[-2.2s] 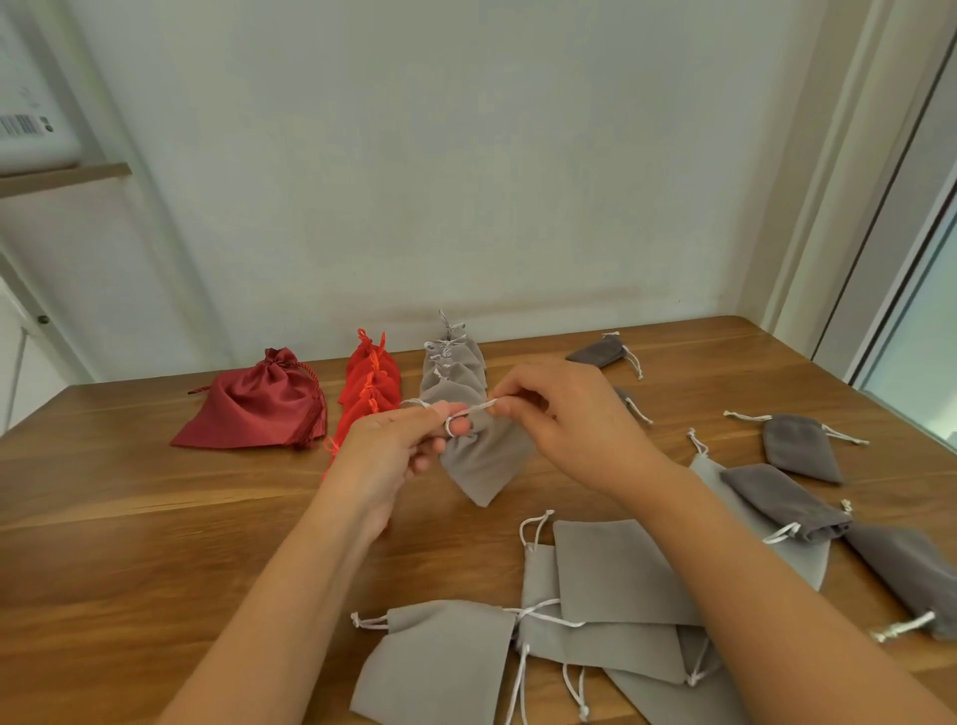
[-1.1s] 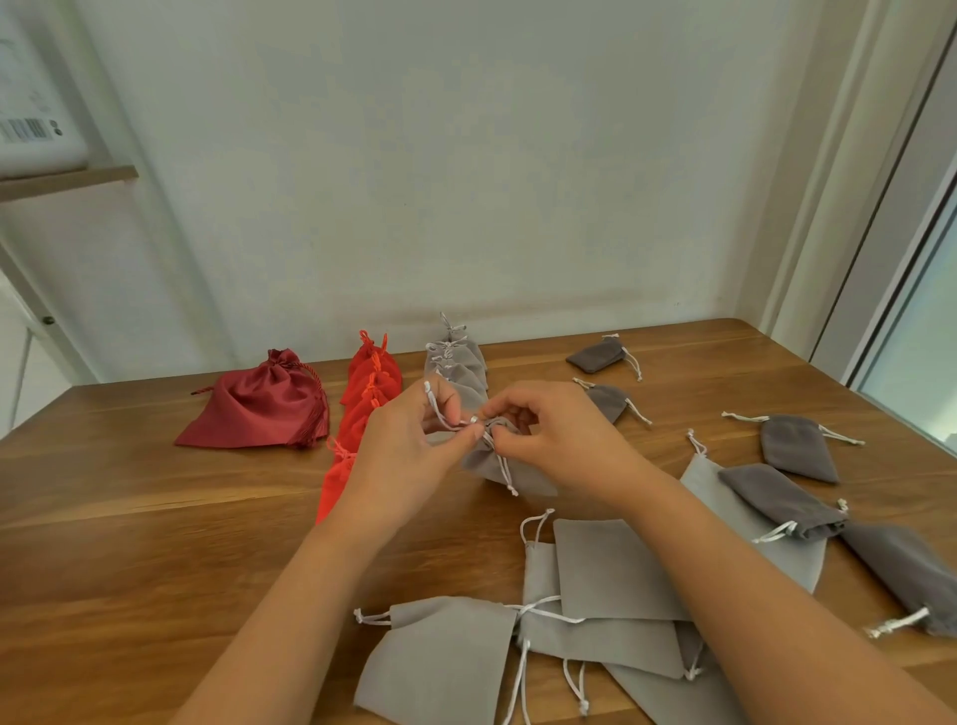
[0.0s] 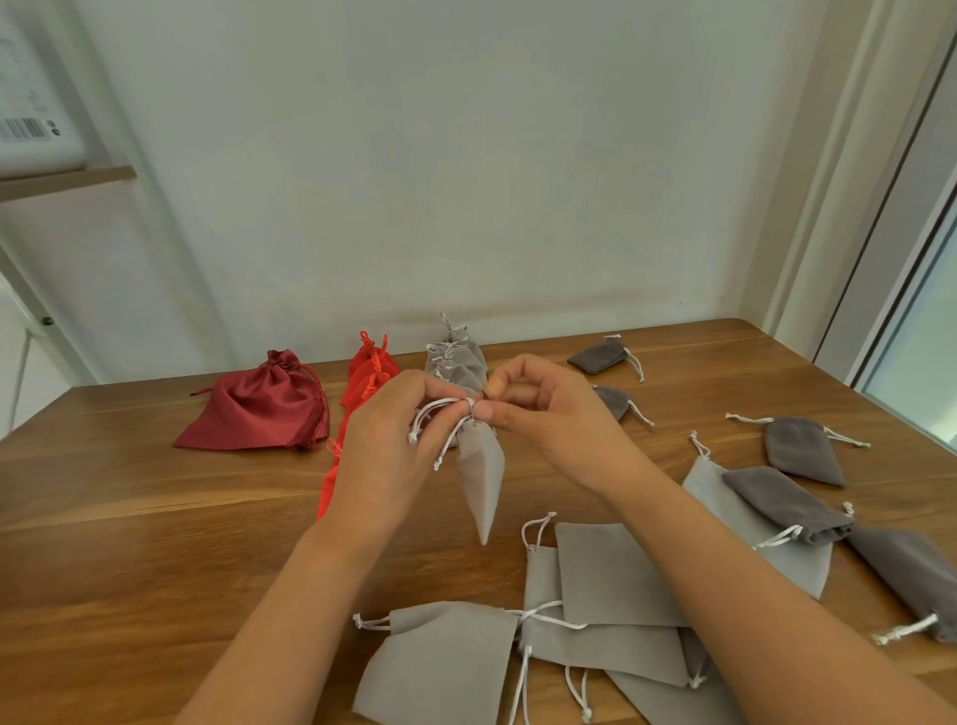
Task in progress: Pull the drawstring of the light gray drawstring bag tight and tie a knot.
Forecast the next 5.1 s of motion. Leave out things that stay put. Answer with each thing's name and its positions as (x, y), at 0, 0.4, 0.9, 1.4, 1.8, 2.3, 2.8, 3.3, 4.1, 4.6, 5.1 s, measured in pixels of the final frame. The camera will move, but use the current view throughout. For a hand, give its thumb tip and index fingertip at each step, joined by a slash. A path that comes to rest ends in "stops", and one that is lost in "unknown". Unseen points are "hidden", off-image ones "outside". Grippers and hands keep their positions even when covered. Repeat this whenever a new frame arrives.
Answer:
light gray drawstring bag: (481, 475) (487, 474) (499, 472) (501, 464) (504, 460) (474, 483) (492, 498) (490, 471) (500, 411) (535, 474) (516, 432)
left hand: (467, 403)/(465, 396) (465, 405)/(474, 397) (496, 426)/(505, 428) (502, 426)/(512, 431) (489, 408)/(491, 414) (462, 400)/(465, 422) (461, 446)/(469, 470) (474, 422)/(483, 433) (480, 445)/(479, 433) (485, 439)/(488, 431) (484, 429)/(492, 421)
right hand: (476, 412)/(486, 401) (484, 411)/(512, 393) (515, 406)/(490, 405) (513, 394)/(489, 391) (506, 394)/(499, 400) (479, 415)/(478, 415) (467, 428)/(462, 428) (469, 419)/(456, 406) (483, 418)/(465, 402) (478, 441)/(474, 442) (479, 424)/(496, 451)

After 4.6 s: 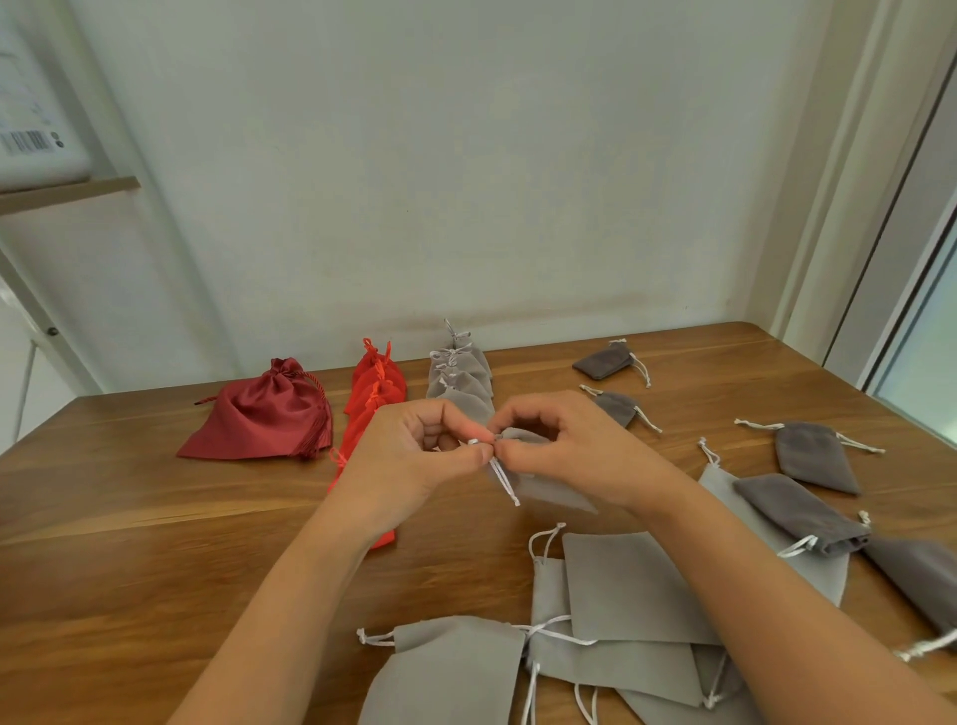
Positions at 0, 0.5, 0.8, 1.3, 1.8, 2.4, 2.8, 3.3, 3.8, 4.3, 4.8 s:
light gray drawstring bag: (541, 484) (520, 441) (484, 470) (484, 497) (478, 492) (522, 484) (520, 456) (468, 456) (466, 461) (473, 452) (473, 452)
light gray drawstring bag: (444, 673) (444, 673) (444, 673) (444, 673) (444, 673) (444, 673) (444, 673) (444, 673) (444, 673) (453, 686) (487, 452)
left hand: (490, 449)/(493, 441) (489, 438)/(497, 430) (474, 416)/(480, 406) (475, 440)/(478, 430) (475, 418)/(478, 407) (491, 434)/(494, 441) (513, 443)/(505, 422) (448, 430)/(437, 422) (453, 438)/(435, 419) (439, 405)/(422, 463) (438, 387)/(468, 427)
right hand: (483, 451)/(479, 452) (484, 433)/(501, 461) (488, 423)/(503, 411) (480, 451)/(512, 429) (486, 430)/(510, 408) (528, 419)/(551, 407) (533, 404)/(550, 403) (510, 412)/(517, 402) (508, 451)/(506, 438) (443, 702)/(466, 629) (461, 480)/(482, 414)

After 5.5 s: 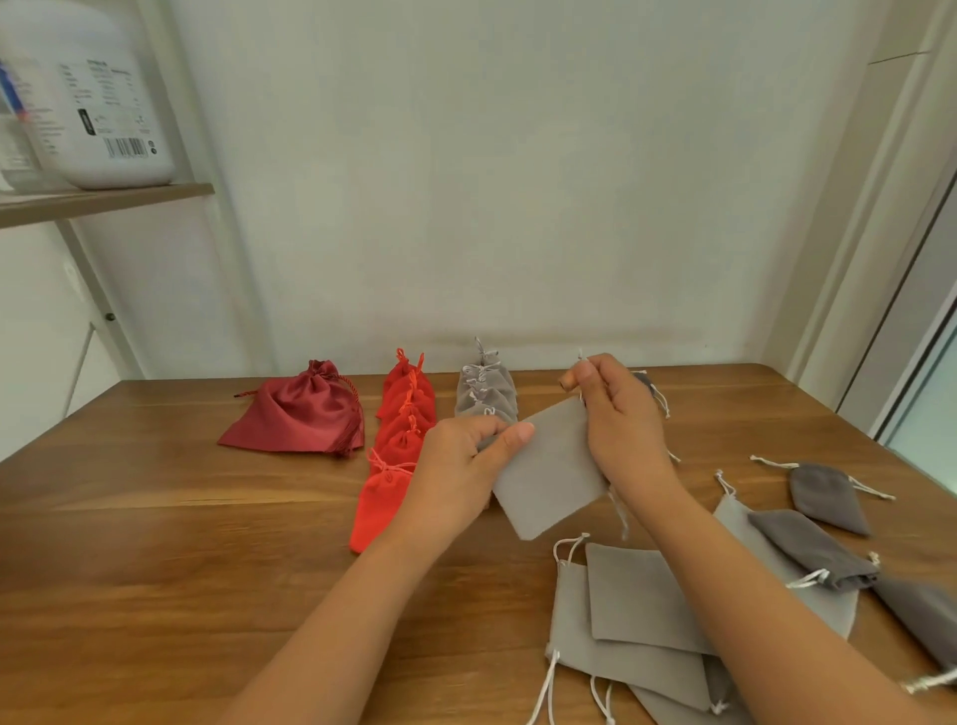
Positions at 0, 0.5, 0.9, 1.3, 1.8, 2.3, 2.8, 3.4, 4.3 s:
light gray drawstring bag: (549, 469) (533, 483) (509, 458) (478, 451) (447, 431) (453, 432) (451, 439) (426, 460) (485, 502)
left hand: (536, 423)/(517, 461) (540, 429)/(529, 436) (473, 383)/(496, 389) (408, 368)/(440, 374) (369, 363)/(393, 367) (372, 367)/(395, 366) (372, 363)/(397, 365) (338, 362)/(356, 366) (531, 425)/(534, 441)
right hand: (586, 363)/(565, 386) (550, 380)/(518, 396) (524, 422)/(502, 407) (538, 428)/(517, 405) (564, 404)/(557, 404) (554, 398)/(522, 409) (530, 435)/(515, 440) (543, 430)/(551, 466) (531, 414)/(507, 409)

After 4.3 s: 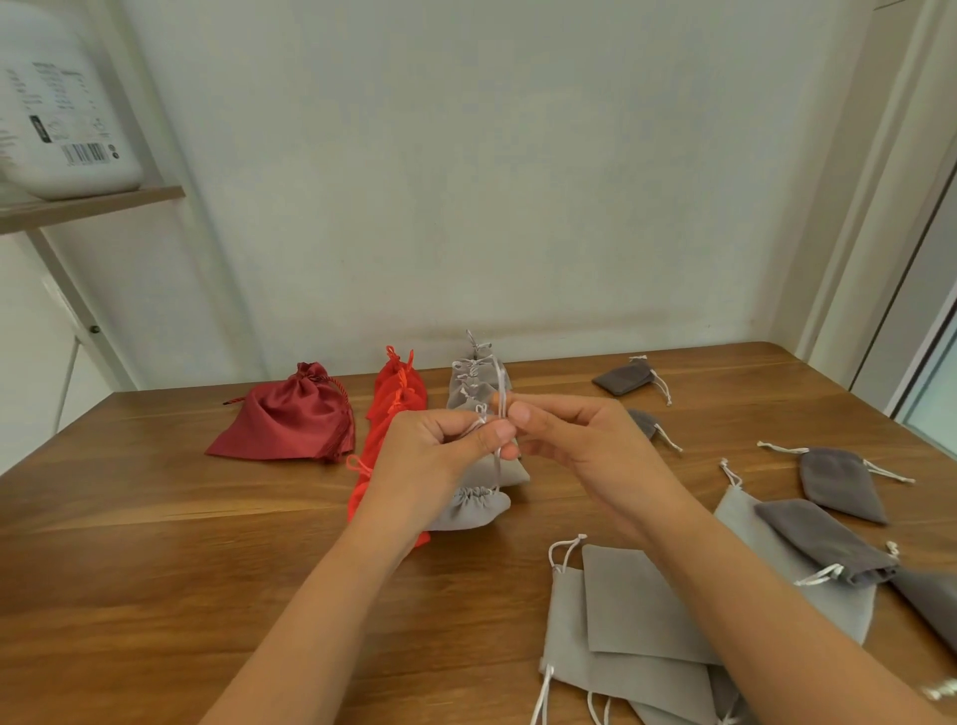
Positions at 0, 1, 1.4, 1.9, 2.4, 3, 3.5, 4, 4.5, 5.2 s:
light gray drawstring bag: (468, 510) (466, 515) (465, 515) (466, 515) (466, 513) (497, 478) (502, 529) (505, 539) (494, 514) (515, 495)
left hand: (513, 426)/(518, 442) (518, 438)/(527, 454) (514, 434)/(525, 447) (515, 438)/(529, 456) (502, 423)/(519, 443) (411, 363)/(408, 422) (511, 435)/(522, 479) (534, 446)/(553, 478) (496, 420)/(517, 430) (484, 416)/(489, 403)
right hand: (513, 414)/(490, 409) (527, 405)/(501, 404) (526, 403)/(494, 402) (521, 411)/(488, 418) (546, 387)/(521, 386) (601, 361)/(589, 374) (517, 420)/(492, 421) (511, 421)/(489, 415) (512, 417)/(513, 407) (520, 392)/(490, 443)

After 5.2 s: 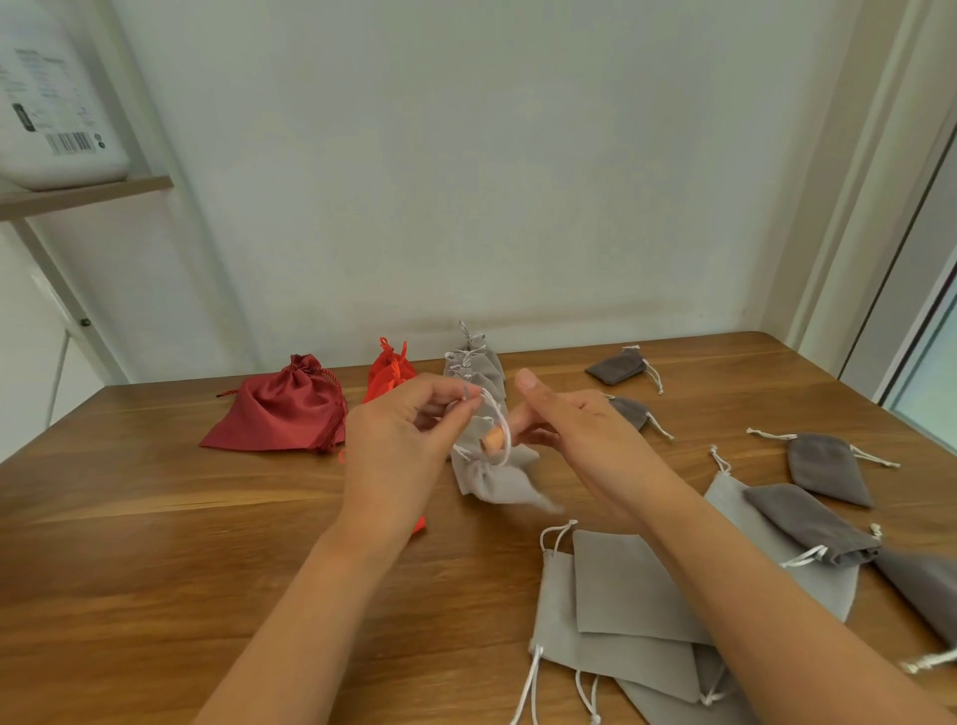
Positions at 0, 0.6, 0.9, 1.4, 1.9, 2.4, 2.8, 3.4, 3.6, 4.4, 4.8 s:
light gray drawstring bag: (505, 481) (485, 501) (530, 441) (524, 487) (510, 489) (510, 471) (517, 462) (522, 425) (529, 425) (512, 433) (514, 465)
left hand: (475, 404)/(480, 391) (502, 416)/(510, 405) (469, 385)/(480, 396) (508, 444)/(514, 457) (507, 430)/(504, 466) (491, 419)/(505, 447) (483, 419)/(499, 443) (494, 437)/(498, 421) (494, 435)/(492, 420) (464, 404)/(443, 413) (471, 395)/(478, 383)
right hand: (510, 380)/(481, 430) (518, 393)/(504, 395) (567, 384)/(565, 376) (522, 395)/(504, 397) (494, 414)/(477, 396) (498, 428)/(481, 409) (544, 367)/(528, 373) (540, 357)/(528, 398) (500, 423)/(490, 409) (485, 415)/(490, 413) (481, 411)/(482, 418)

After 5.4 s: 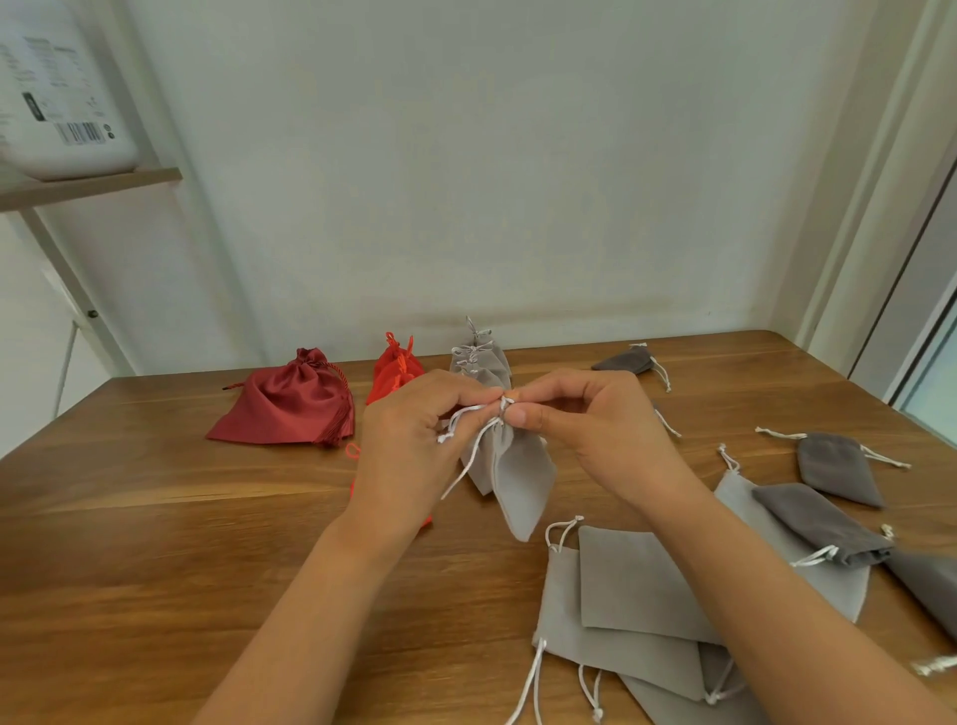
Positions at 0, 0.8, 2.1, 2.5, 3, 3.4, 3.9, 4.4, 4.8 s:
light gray drawstring bag: (522, 475) (547, 435) (553, 510) (550, 492) (533, 433) (545, 410) (552, 468) (565, 489) (520, 515)
left hand: (498, 398)/(498, 390) (521, 423)/(524, 430) (518, 451)/(520, 480) (518, 438)/(514, 468) (501, 415)/(505, 417) (509, 434)/(511, 424) (518, 433)/(526, 411) (514, 430)/(524, 428) (510, 419)/(515, 407)
right hand: (512, 407)/(508, 394) (555, 380)/(553, 377) (496, 423)/(491, 417) (504, 417)/(479, 400) (502, 412)/(506, 411) (512, 415)/(501, 399) (518, 447)/(530, 448) (519, 415)/(524, 434) (524, 435)/(549, 410)

